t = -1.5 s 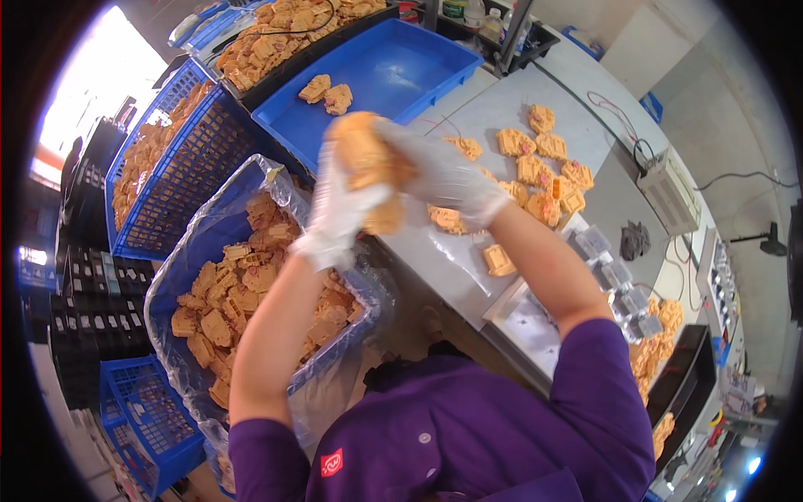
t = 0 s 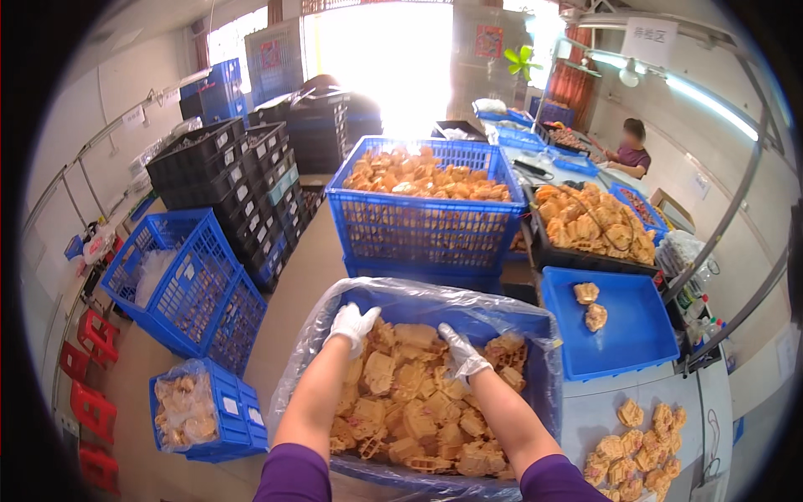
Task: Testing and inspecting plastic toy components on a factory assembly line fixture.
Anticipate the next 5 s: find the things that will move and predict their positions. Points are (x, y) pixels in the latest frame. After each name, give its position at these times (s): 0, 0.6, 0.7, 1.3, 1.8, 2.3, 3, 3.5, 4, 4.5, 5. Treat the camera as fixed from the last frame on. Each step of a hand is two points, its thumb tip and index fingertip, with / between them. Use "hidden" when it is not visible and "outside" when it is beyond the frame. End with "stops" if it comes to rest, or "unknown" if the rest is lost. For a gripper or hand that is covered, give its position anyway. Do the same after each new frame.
bunch of tan plastic toy parts: (408, 343) (404, 346) (403, 345) (396, 336) (624, 395) (635, 446) hidden hidden hidden hidden hidden
bunch of tan plastic toy parts: hidden hidden hidden hidden hidden hidden hidden (396, 426) (399, 423) (399, 425) (405, 410)
left hand: (380, 312)/(356, 307) (400, 323)/(383, 321) (401, 323)/(382, 320) (383, 327)/(369, 314) (609, 383)/(605, 350) (638, 434)/(639, 401) (527, 359)/(517, 332) (371, 456)/(387, 395) (396, 445)/(380, 399) (393, 446)/(372, 412) (394, 435)/(391, 403)
right hand: (440, 324)/(453, 328) (417, 334)/(422, 334) (415, 336)/(425, 331) (403, 350)/(406, 331) (620, 414)/(630, 388) (631, 460)/(660, 443) (554, 426)/(551, 398) (412, 449)/(417, 395) (403, 420)/(404, 409) (404, 425)/(408, 399) (400, 392)/(393, 383)

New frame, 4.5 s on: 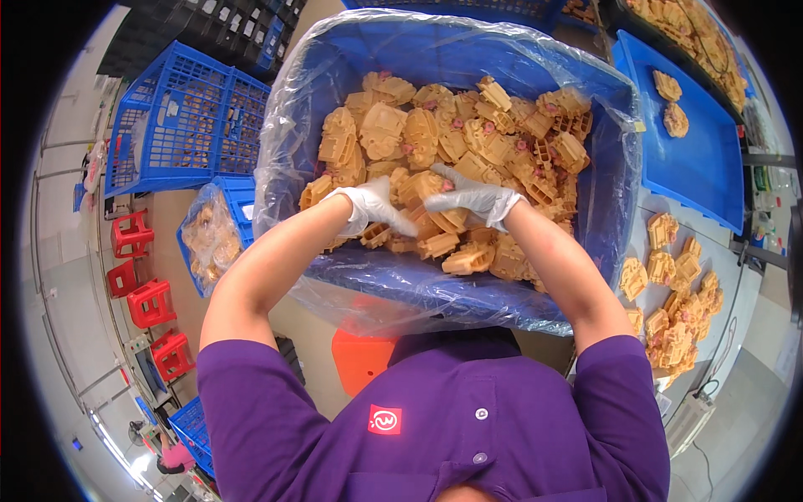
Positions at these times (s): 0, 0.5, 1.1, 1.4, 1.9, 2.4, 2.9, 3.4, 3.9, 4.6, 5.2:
bunch of tan plastic toy parts: (420, 205) (424, 187) (719, 299) (687, 312) (687, 334) hidden hidden hidden hidden hidden hidden
tan plastic toy gearbox: hidden hidden hidden (623, 333) (623, 333) (623, 333) (612, 333) (650, 353) (575, 475) (562, 470) (561, 433)
left hand: (413, 233)/(390, 185) (412, 221)/(409, 174) (679, 284)/(697, 231) (653, 310)/(680, 270) (610, 280)/(619, 239) (629, 283)/(633, 257) (594, 337)/(616, 323) (640, 357)/(646, 352) (571, 485)/(597, 458) (562, 471)/(570, 461) (556, 433)/(574, 436)
right hand: (425, 207)/(435, 166) (415, 160)/(409, 147) (718, 300)/(727, 268) (692, 303)/(695, 295) (703, 386)/(715, 362) outside/(573, 497) outside (516, 485)/(523, 486) (566, 486)/(585, 471) (538, 490)/(550, 482) (553, 455)/(566, 466)

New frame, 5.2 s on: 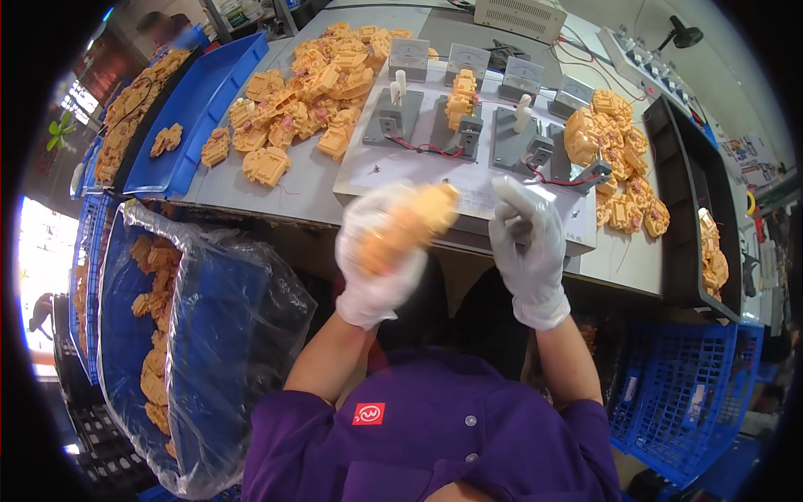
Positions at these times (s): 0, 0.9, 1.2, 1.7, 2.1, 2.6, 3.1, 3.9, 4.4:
tan plastic toy gearbox: (408, 228) (460, 192) (450, 188) (404, 158) (418, 104) (471, 87) (467, 99) stops
tan plastic toy gearbox: (462, 98) (467, 104) (535, 10) (697, 180) hidden hidden hidden hidden hidden
tan plastic toy gearbox: (338, 134) (338, 134) (338, 134) (338, 134) (338, 134) (338, 134) (338, 134) (338, 134) (327, 154)
left hand: (419, 236)/(410, 199) (452, 208)/(462, 183) (446, 204)/(453, 157) (382, 152)/(365, 105) (379, 78)/(391, 57) (481, 94)/(482, 70) (431, 143)/(425, 104) (369, 136)/(377, 117) (328, 148)/(314, 152)
right hand: (500, 222)/(508, 188) (454, 110)/(458, 90) (534, 32)/(540, 14) (702, 185)/(707, 180) (703, 153)/(714, 143) (450, 168)/(462, 131) (449, 186)/(462, 162) (581, 214)/(586, 207) (624, 239)/(635, 215)

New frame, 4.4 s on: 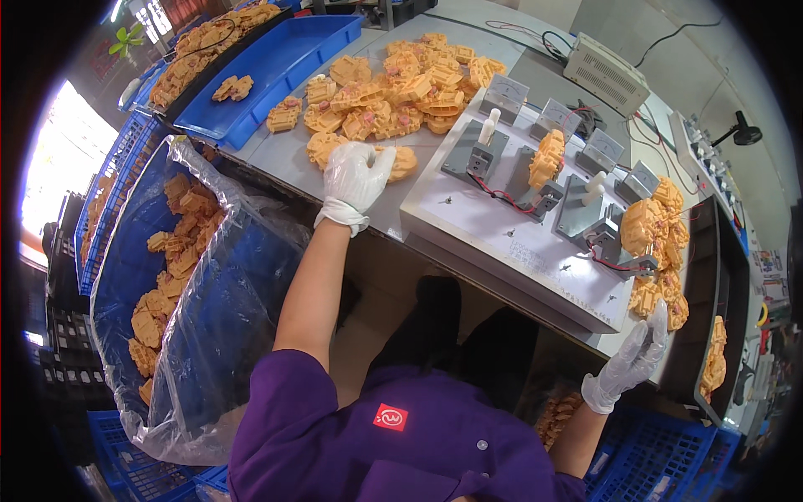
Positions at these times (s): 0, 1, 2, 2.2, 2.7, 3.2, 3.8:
tan plastic toy gearbox: (393, 163) (344, 179) (615, 314) (612, 310) (612, 260) (653, 209) (645, 215)
tan plastic toy gearbox: (642, 228) (642, 228) (650, 227) (723, 209) hidden hidden hidden
left hand: (397, 158)/(381, 156) (323, 205)/(345, 145) (617, 332)/(627, 306) (613, 332)/(629, 304) (624, 224)/(630, 216) (669, 234)/(676, 202) (667, 243)/(662, 221)
right hand: (645, 327)/(660, 307) (539, 335)/(543, 318) (628, 235)/(631, 205) (706, 210)/(717, 191) (728, 322)/(741, 318) (618, 266)/(632, 263) (621, 266)/(629, 267)

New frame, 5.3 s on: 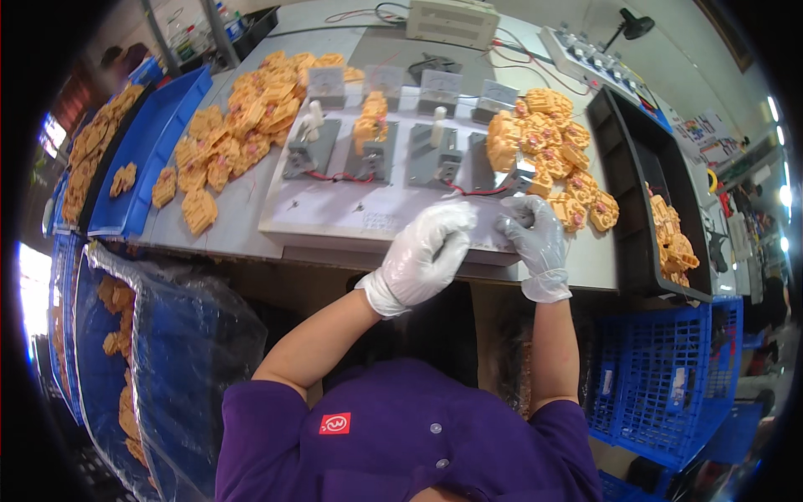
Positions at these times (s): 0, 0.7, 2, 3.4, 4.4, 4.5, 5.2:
tan plastic toy gearbox: (199, 210) (183, 201) (219, 174) (357, 283) (324, 210) (331, 206) (342, 201)
left hand: (462, 240)/(470, 223) (215, 190)/(189, 192) (258, 179)/(226, 144) (266, 402)/(268, 380) (337, 224)/(325, 155) (345, 221)/(334, 153) (352, 206)/(344, 155)
right hand: (501, 222)/(509, 208) (370, 215)/(371, 197) (362, 269)/(350, 243) (361, 301)/(349, 242) (355, 211)/(359, 195) (360, 211)/(364, 198) (401, 127)/(403, 132)

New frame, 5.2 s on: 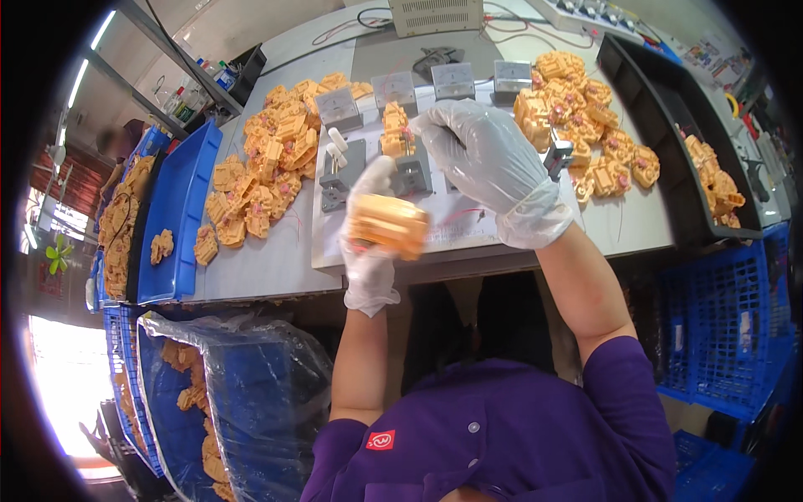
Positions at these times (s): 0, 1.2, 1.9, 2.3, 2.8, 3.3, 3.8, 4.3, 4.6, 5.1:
tan plastic toy gearbox: (397, 131) (397, 131) (640, 53) hidden hidden hidden hidden hidden hidden hidden
tan plastic toy gearbox: (388, 226) (387, 230) (410, 239) (378, 214) (385, 109) (387, 112) (398, 131) (396, 139) stops
left hand: (399, 228)/(377, 176) (386, 242)/(367, 195) (407, 261)/(390, 186) (359, 221)/(351, 183) (394, 93)/(380, 74) (409, 93)/(388, 69) (419, 126)/(406, 107) (364, 205)/(345, 171) (367, 194)/(359, 173) (275, 196)/(248, 186)
right hand: (427, 138)/(430, 142) (415, 173)/(411, 158) (640, 59)/(648, 35) (725, 141)/(734, 136) (406, 214)/(406, 159) (415, 220)/(404, 187) (415, 220)/(403, 190) (415, 225)/(422, 204) (552, 204)/(551, 187) (561, 205)/(562, 196)

